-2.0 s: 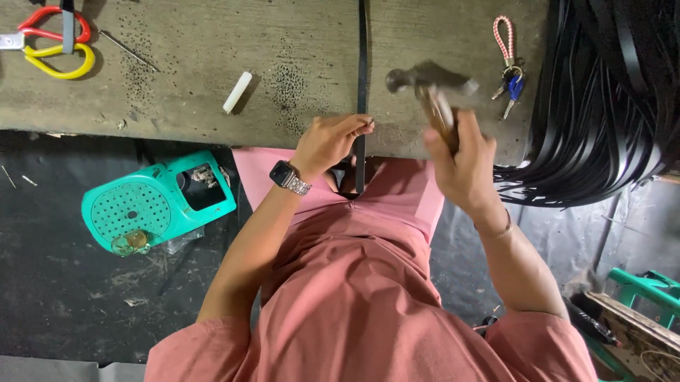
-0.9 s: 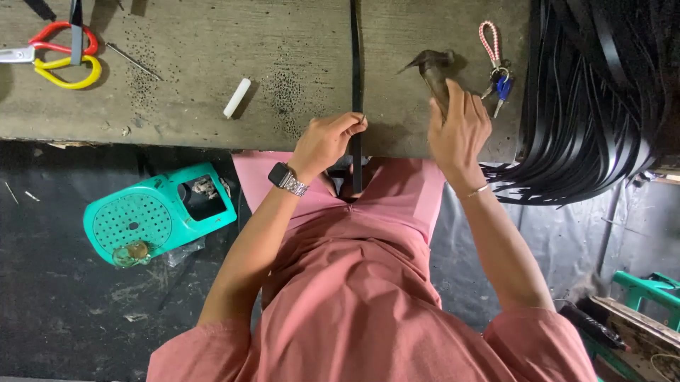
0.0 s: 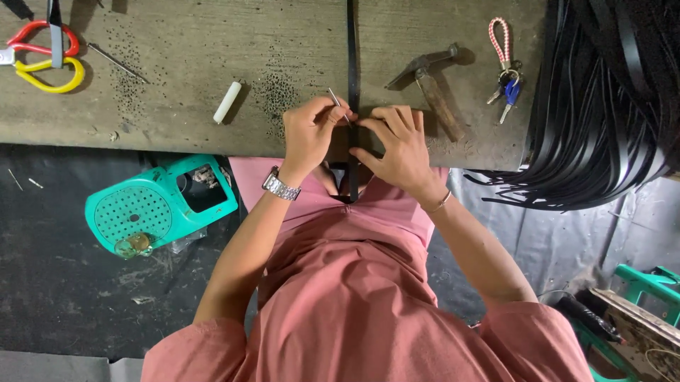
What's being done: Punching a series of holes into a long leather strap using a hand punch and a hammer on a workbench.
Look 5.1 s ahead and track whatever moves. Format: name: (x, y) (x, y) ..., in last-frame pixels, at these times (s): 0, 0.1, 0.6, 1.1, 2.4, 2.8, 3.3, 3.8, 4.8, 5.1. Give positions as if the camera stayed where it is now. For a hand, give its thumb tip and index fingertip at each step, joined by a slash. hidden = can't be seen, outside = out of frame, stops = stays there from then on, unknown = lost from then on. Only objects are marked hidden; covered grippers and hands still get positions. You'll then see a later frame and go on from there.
hammer with wooden handle: (432, 91) (432, 91) (432, 91) (432, 91) (419, 119) (421, 87) (421, 87) (421, 87) (435, 84) (439, 136)
thin metal hand punch: (339, 105) (339, 106) (335, 110) (339, 112) (354, 128) (349, 120) (333, 101) (336, 103) (350, 110) (355, 115)
left hand: (345, 103)/(347, 107) (346, 104)/(348, 108) (342, 107)/(345, 113) (344, 112)/(347, 117) (351, 132)/(351, 135) (352, 126)/(351, 131) (338, 108)/(341, 114) (336, 101)/(342, 104) (343, 115)/(350, 120) (346, 119)/(351, 124)
right hand: (353, 148)/(362, 125) (352, 149)/(363, 126) (346, 154)/(358, 130) (348, 153)/(359, 130) (410, 138)/(423, 130) (389, 121)/(394, 95) (345, 146)/(358, 113) (344, 148)/(360, 118) (427, 105)/(443, 86) (398, 147)/(413, 124)

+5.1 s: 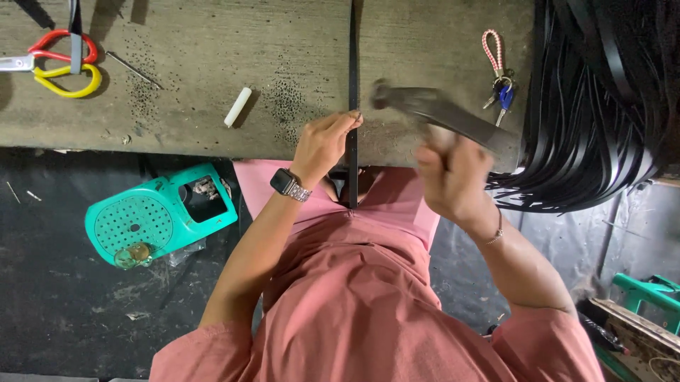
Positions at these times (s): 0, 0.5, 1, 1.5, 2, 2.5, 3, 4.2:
hammer with wooden handle: (442, 129) (447, 78) (449, 89) (449, 89) (449, 89) (446, 85) (395, 128) (437, 94)
thin metal hand punch: (359, 117) (357, 115) (351, 107) (343, 107) (346, 106) (354, 114) (355, 119) (339, 103)
left hand: (350, 120)/(355, 125) (355, 118)/(359, 123) (349, 111)/(354, 116) (346, 105)/(351, 112) (350, 109)/(355, 114) (355, 116)/(357, 119) (356, 120)/(357, 125) (342, 101)/(347, 107)
right hand: (403, 141)/(417, 121) (445, 98)/(457, 71) (349, 142)/(356, 108) (346, 150)/(357, 116) (347, 150)/(359, 116) (439, 104)/(457, 94) (390, 146)/(414, 155) (347, 153)/(360, 122)

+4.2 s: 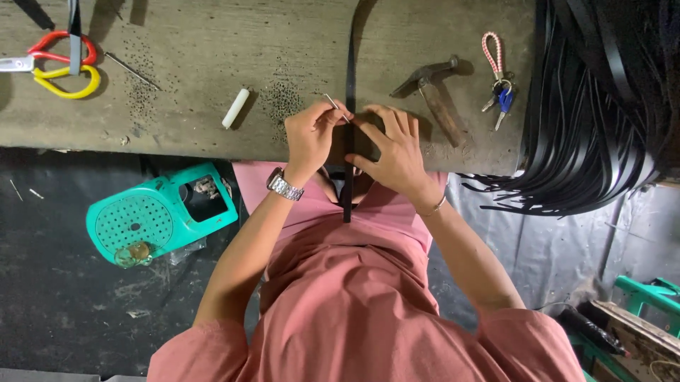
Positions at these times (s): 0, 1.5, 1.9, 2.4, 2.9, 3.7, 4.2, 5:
hammer with wooden handle: (435, 99) (443, 127) (420, 105) (441, 91) (441, 91) (441, 91) (437, 86) (425, 88)
thin metal hand punch: (337, 107) (355, 116) (352, 119) (355, 118) (335, 104) (341, 108) (352, 115) (352, 114)
left hand: (340, 105)/(345, 111) (349, 119)/(355, 124) (350, 118)/(353, 124) (351, 120)/(355, 124) (340, 104)/(344, 108) (344, 110)/(351, 116) (346, 118)/(357, 121) (347, 118)/(354, 121)
right hand: (346, 156)/(358, 126) (415, 140)/(435, 138) (413, 120)/(428, 105) (359, 134)/(358, 103) (343, 151)/(355, 115) (343, 152)/(354, 114) (432, 103)/(447, 84) (422, 101)/(435, 76)

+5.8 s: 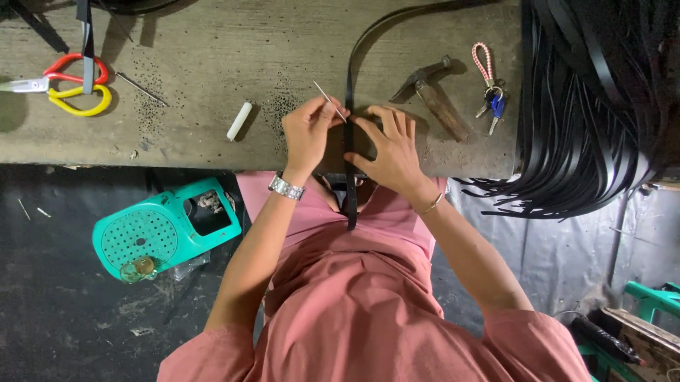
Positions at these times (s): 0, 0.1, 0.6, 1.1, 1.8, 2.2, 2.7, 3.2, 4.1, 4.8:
hammer with wooden handle: (432, 98) (432, 98) (432, 98) (432, 98) (430, 95) (427, 133) (438, 89) (435, 97) stops
thin metal hand punch: (330, 102) (335, 105) (340, 111) (340, 109) (350, 120) (352, 123) (351, 121) (327, 101) (338, 107) (352, 121)
left hand: (332, 99)/(341, 103) (339, 104)/(345, 109) (346, 113)/(350, 118) (342, 110)/(348, 115) (347, 122)/(352, 126) (345, 126)/(354, 126) (347, 125)/(352, 127) (331, 107)/(338, 112) (341, 110)/(347, 119) (343, 123)/(353, 124)
right hand: (344, 154)/(355, 120) (344, 155)/(357, 124) (344, 154)/(356, 121) (345, 154)/(355, 121) (423, 112)/(441, 94) (413, 147)/(426, 152) (432, 102)/(446, 84) (348, 143)/(352, 118) (347, 152)/(356, 123) (426, 108)/(440, 103)

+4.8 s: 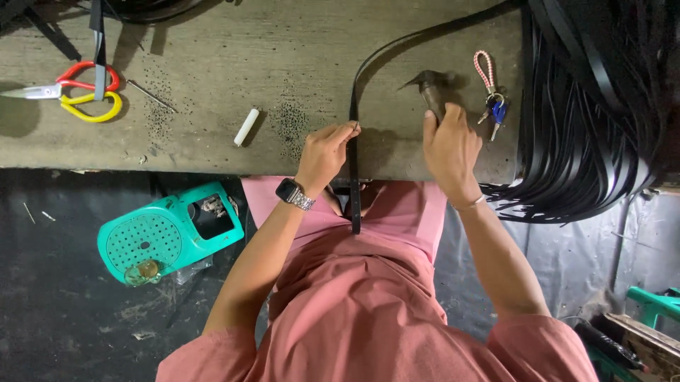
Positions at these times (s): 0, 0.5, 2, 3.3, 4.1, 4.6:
hammer with wooden handle: (433, 102) (393, 132) (431, 104) (431, 104) (404, 111) (439, 94)
thin metal hand punch: (356, 126) (356, 129) (340, 113) (353, 120) stops
left hand: (347, 128)/(357, 130) (349, 130)/(356, 132) (344, 114)/(352, 119) (350, 121)/(357, 125) stops
right hand: (428, 115)/(442, 110) (390, 142)/(409, 150) (349, 158)/(355, 117) (418, 118)/(436, 98) (398, 131)/(414, 125) (393, 120)/(396, 99)

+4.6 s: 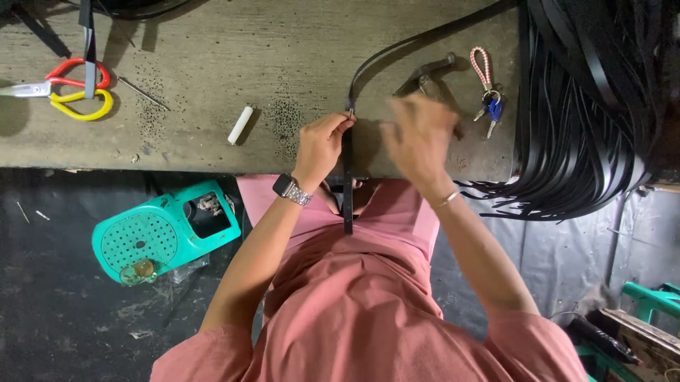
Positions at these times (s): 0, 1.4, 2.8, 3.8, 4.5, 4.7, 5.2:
hammer with wooden handle: (435, 92) (435, 92) (408, 102) (426, 85) (420, 97) stops
thin metal hand punch: (351, 115) (340, 97) (350, 102) (349, 100) (298, 74) (298, 95) (299, 113)
left hand: (348, 119)/(353, 123) (344, 97)/(350, 102) (346, 106)/(350, 109) (348, 106)/(351, 107) (304, 84)/(301, 88) (299, 105)/(292, 105) (328, 156)/(316, 157)
right hand: (389, 118)/(392, 98) (338, 142)/(351, 100) (399, 120)/(413, 121) (425, 105)/(431, 81) (342, 142)/(351, 120) (350, 136)/(358, 119) (348, 163)/(346, 159)

